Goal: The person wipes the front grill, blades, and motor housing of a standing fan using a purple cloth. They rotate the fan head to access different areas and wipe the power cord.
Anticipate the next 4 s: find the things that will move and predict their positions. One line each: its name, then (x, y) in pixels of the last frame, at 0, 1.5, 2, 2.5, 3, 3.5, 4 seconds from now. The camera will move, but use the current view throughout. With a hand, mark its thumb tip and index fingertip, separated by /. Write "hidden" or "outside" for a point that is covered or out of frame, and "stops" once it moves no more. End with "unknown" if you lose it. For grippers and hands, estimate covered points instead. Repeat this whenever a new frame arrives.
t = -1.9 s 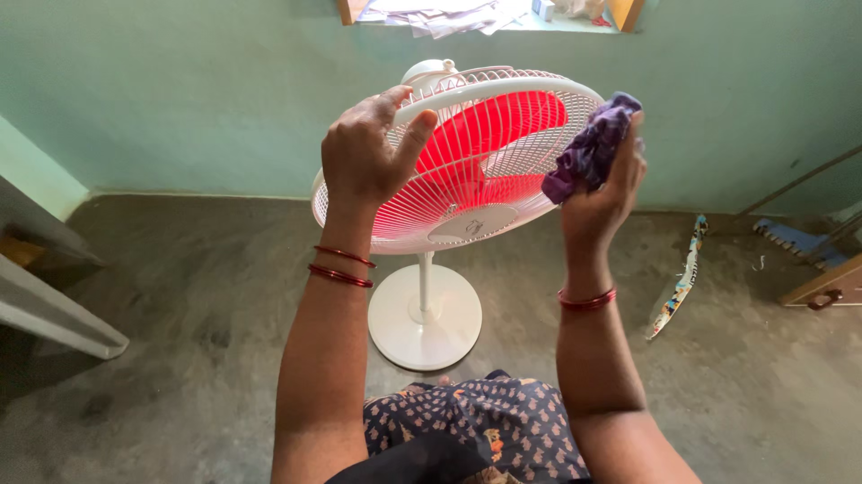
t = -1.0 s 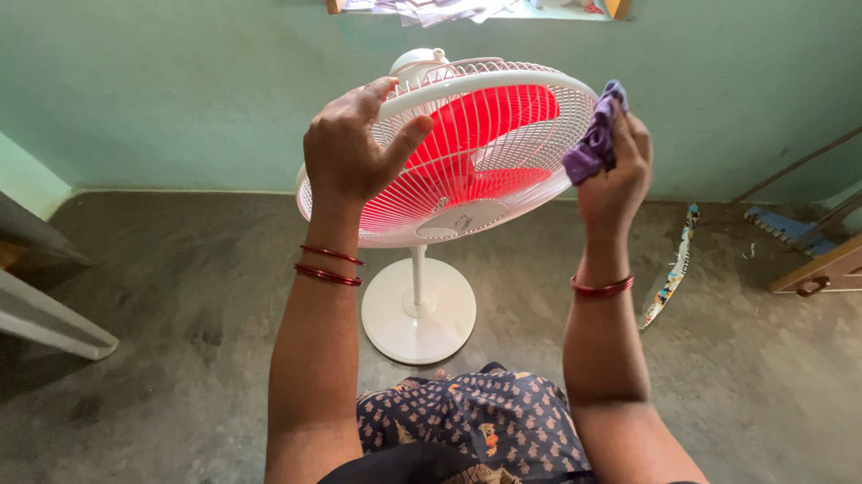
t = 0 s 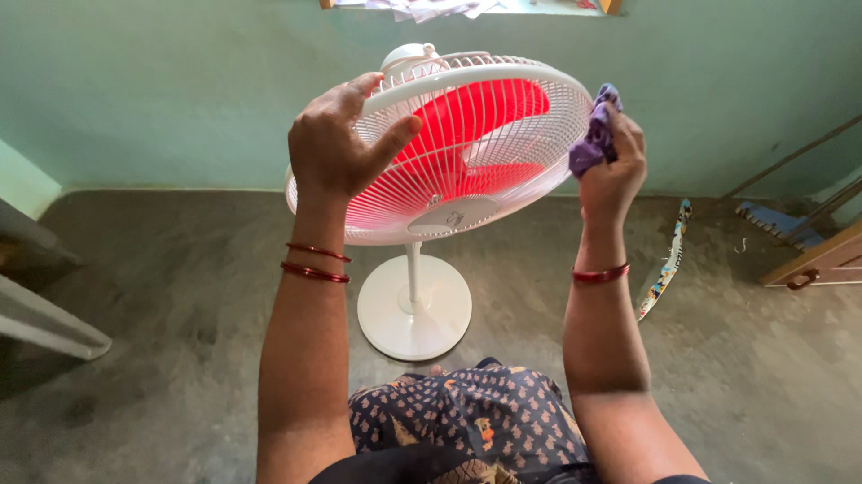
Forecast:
purple cloth: (595, 134) (585, 163) (505, 216) (592, 175) (522, 212) (580, 181) (504, 225)
right hand: (595, 137)/(608, 105) (582, 158)/(599, 127) (499, 216)/(522, 192) (600, 165)/(609, 151) (537, 208)/(559, 182) (587, 171)/(585, 158) (495, 222)/(517, 201)

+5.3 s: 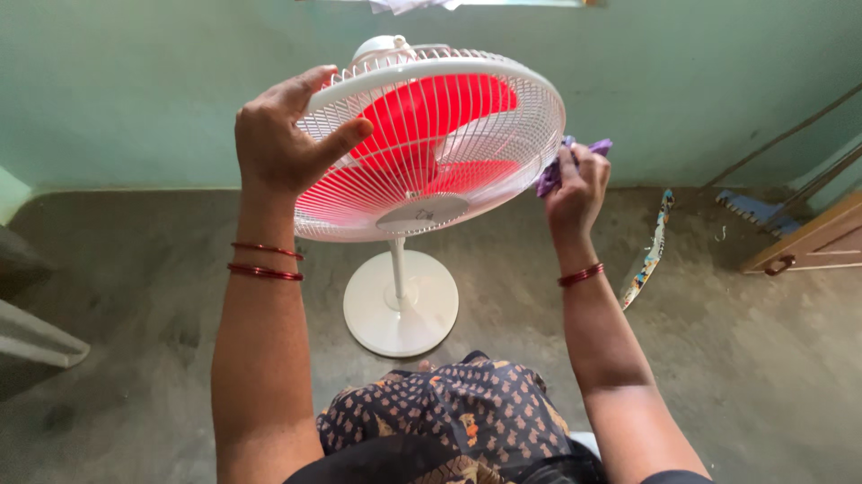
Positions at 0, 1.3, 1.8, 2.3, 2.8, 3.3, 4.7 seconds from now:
purple cloth: (568, 163) (509, 200) (573, 134) (533, 180) (542, 103) (449, 215) (353, 132)
left hand: (373, 128)/(328, 69) (381, 122)/(334, 66) (381, 125)/(338, 69) (377, 120)/(332, 67) (384, 119)/(337, 68) (380, 122)/(332, 70) (285, 150)/(303, 135)
right hand: (556, 163)/(563, 146) (513, 202)/(521, 183) (579, 133)/(594, 106) (516, 191)/(537, 161) (514, 106)/(538, 60) (425, 233)/(426, 208) (316, 168)/(290, 143)

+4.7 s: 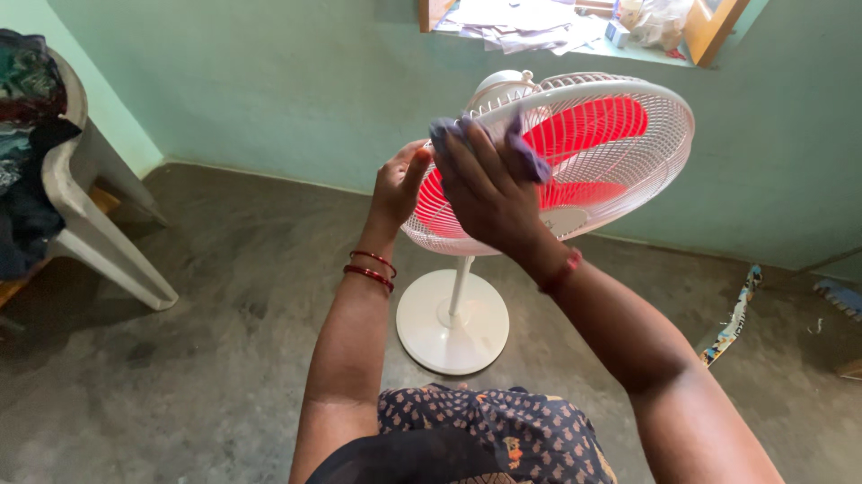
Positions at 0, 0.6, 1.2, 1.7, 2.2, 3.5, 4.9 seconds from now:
purple cloth: (496, 148) (528, 219) (444, 225) (503, 248) (427, 251) (566, 190) (528, 190)
left hand: (424, 154)/(433, 144) (431, 157)/(439, 147) (431, 161)/(444, 154) (432, 163)/(443, 148) (420, 164)/(433, 151) (408, 170)/(422, 158) (425, 172)/(431, 162)
right hand: (454, 173)/(441, 147) (500, 234)/(484, 222) (429, 228)/(402, 220) (502, 250)/(468, 259) (426, 244)/(412, 230) (530, 202)/(547, 184) (502, 229)/(496, 199)

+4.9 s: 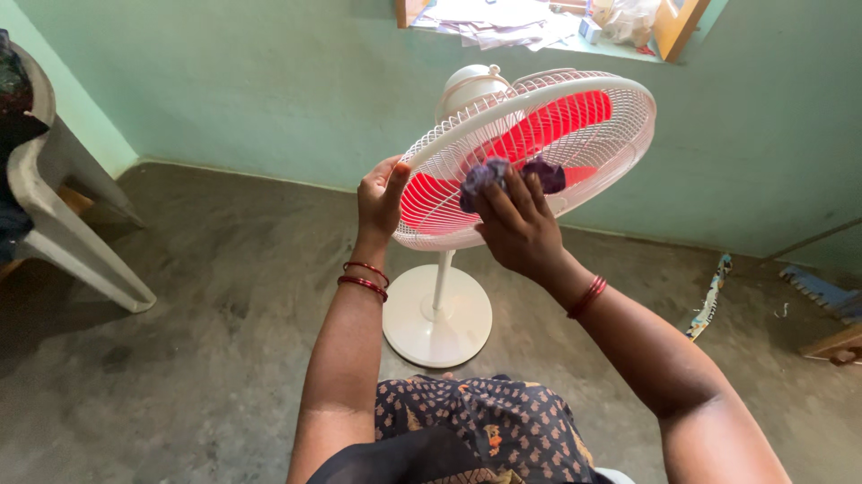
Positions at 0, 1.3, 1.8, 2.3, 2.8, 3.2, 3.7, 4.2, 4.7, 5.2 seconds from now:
purple cloth: (505, 181) (507, 187) (563, 140) (547, 115) (579, 109) (538, 206) (595, 138) (529, 221) (636, 125) (544, 215)
white standing fan with red blades: (520, 163) (525, 156) (518, 160) (518, 160) (511, 156) (509, 171) (498, 169) stops
left hand: (404, 165)/(410, 155) (414, 174)/(416, 160) (488, 175)/(443, 91) (519, 181)/(490, 94) (509, 174)/(475, 92) (496, 186)/(470, 103) (476, 184)/(455, 98) stops
right hand: (481, 220)/(474, 191) (486, 204)/(477, 190) (554, 167)/(552, 143) (550, 89)/(552, 82) (550, 135)/(591, 89) (521, 223)/(543, 196) (599, 117)/(623, 89) (500, 233)/(511, 205) (628, 163)/(629, 122) (531, 230)/(523, 214)

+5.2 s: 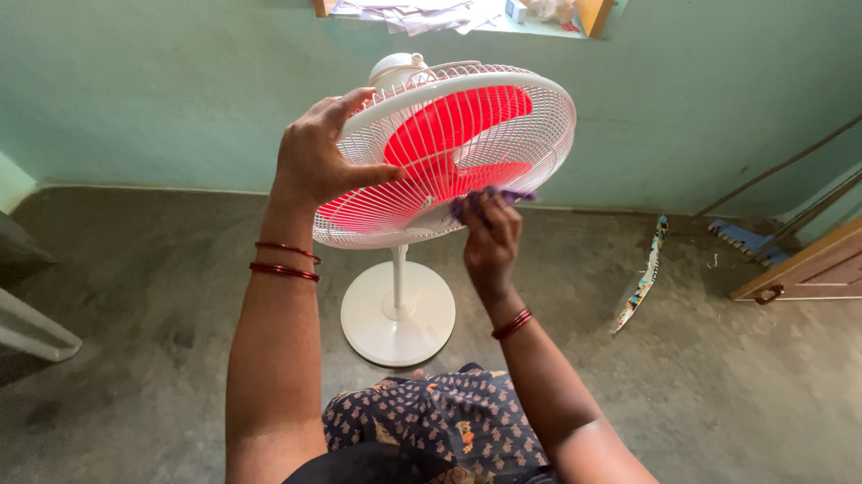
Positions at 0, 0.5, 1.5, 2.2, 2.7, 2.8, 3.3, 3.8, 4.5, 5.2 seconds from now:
purple cloth: (488, 203) (580, 115) (485, 178) (453, 183) (458, 221) (496, 183) (520, 137) (504, 183) (500, 207) (572, 159)
right hand: (477, 220)/(466, 205) (565, 149)/(562, 119) (482, 198)/(477, 175) (423, 204)/(425, 178) (461, 228)/(456, 224) (489, 185)/(491, 174) (503, 169)/(524, 137) (492, 197)/(498, 178) (493, 215)/(508, 204) (569, 167)/(584, 150)

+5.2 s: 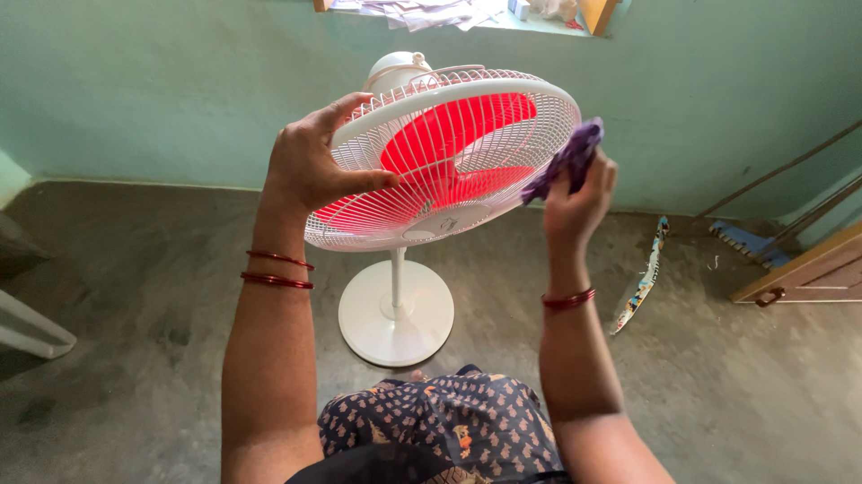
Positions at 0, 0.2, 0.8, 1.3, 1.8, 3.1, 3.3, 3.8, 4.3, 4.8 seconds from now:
purple cloth: (568, 160) (504, 206) (578, 154) (517, 203) (558, 182) (566, 167) (507, 205) (530, 211) (513, 217) (510, 226)
right hand: (566, 168)/(581, 151) (504, 210)/(518, 204) (588, 154)/(606, 115) (521, 198)/(543, 176) (572, 180)/(585, 151) (563, 170)/(588, 148) (495, 210)/(531, 192) (526, 209)/(560, 192) (505, 217)/(539, 198) (514, 218)/(530, 199)

